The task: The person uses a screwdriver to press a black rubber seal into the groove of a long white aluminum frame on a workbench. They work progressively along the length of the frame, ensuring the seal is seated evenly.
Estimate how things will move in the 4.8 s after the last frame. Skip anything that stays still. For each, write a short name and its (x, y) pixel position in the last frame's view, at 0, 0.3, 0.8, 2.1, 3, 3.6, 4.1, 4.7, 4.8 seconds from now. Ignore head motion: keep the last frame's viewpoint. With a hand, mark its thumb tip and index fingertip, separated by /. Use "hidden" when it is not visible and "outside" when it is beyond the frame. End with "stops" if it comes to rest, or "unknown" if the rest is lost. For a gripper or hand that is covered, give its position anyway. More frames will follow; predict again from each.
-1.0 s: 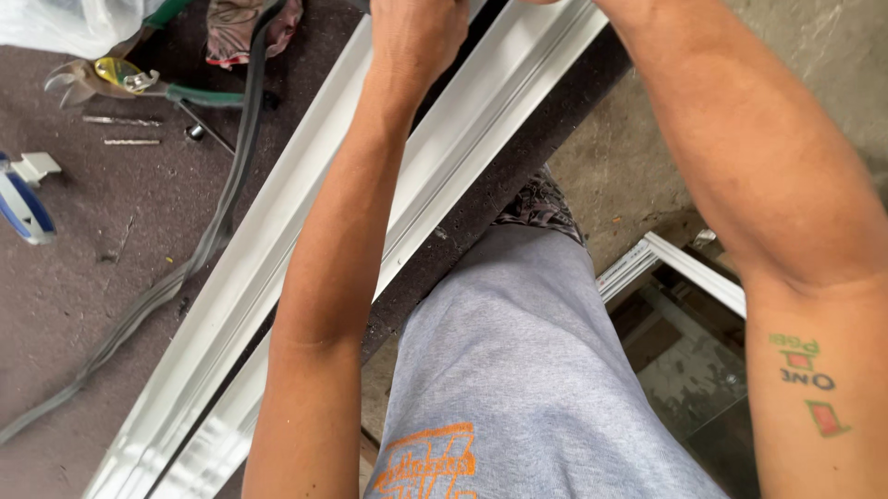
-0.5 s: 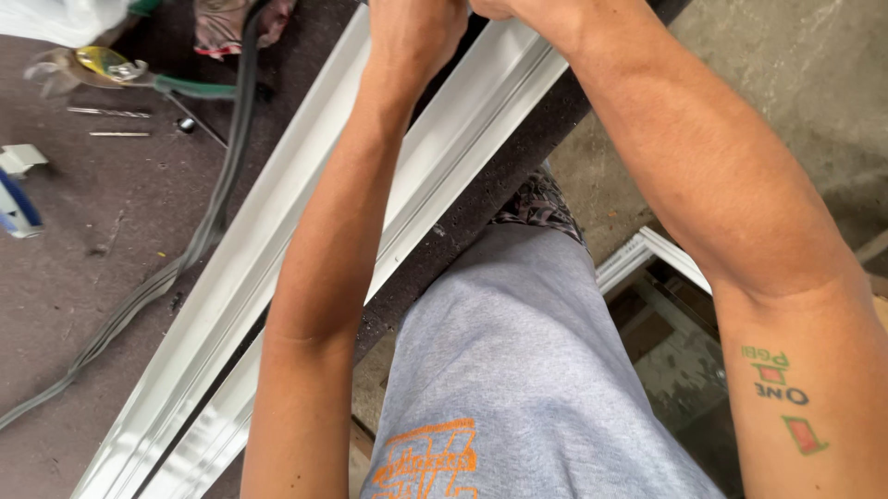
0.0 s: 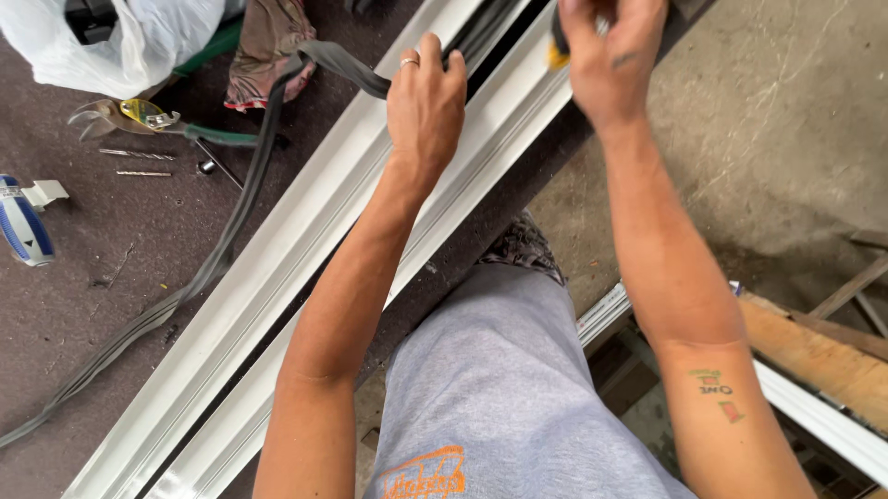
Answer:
yellow and black screwdriver: (566, 28) (519, 10) outside outside (490, 19) outside (462, 17) (448, 20) outside
long black rubber seal: (277, 94) (277, 87) (275, 92) (273, 98) (268, 101) (272, 107) (277, 110) (273, 113) (273, 105)
left hand: (441, 76)/(447, 52) (446, 84)/(448, 52) (446, 87)/(447, 58) (418, 100)/(432, 80) (417, 98)/(429, 83) (434, 78)/(427, 77) (431, 76)/(428, 72) (424, 78)/(421, 75) (423, 80)/(422, 75)
right hand: outside (504, 22)/outside outside outside (463, 32)/outside outside (452, 2)/outside (439, 21)/outside (446, 7)/outside

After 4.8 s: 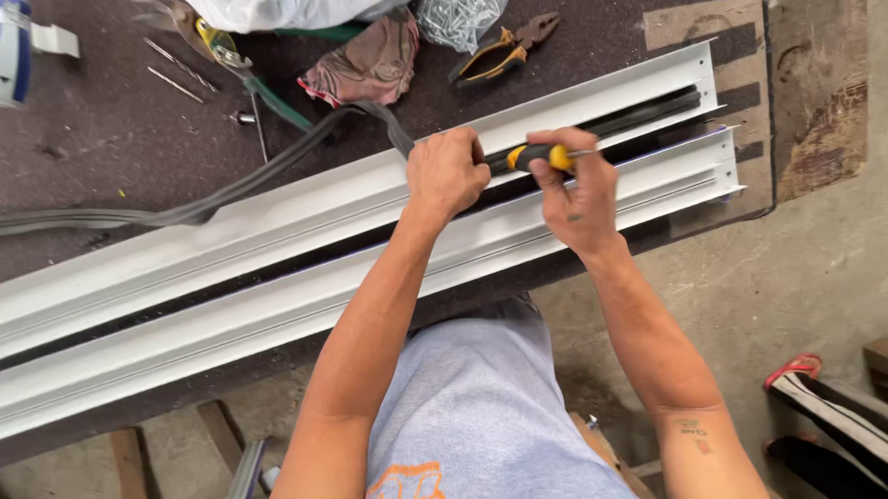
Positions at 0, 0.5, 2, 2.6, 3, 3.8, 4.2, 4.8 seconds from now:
yellow and black screwdriver: (544, 158) (539, 147) (520, 153) (539, 123) (535, 153) (527, 135) (524, 166) (606, 112)
long black rubber seal: (340, 114) (335, 116) (388, 125) stops
left hand: (473, 171)/(474, 166) (471, 167)/(474, 164) (468, 167)/(471, 163) (472, 180)/(468, 185) (461, 180)/(481, 176) (452, 167)/(457, 160) (451, 164)/(457, 154) (467, 168)/(472, 166)
right hand: (531, 157)/(550, 134) (527, 152)/(540, 127) (528, 154)/(539, 125) (543, 116)/(550, 91) (529, 166)/(537, 135) (520, 137)/(524, 113) (519, 172)/(524, 144) (592, 106)/(592, 62)

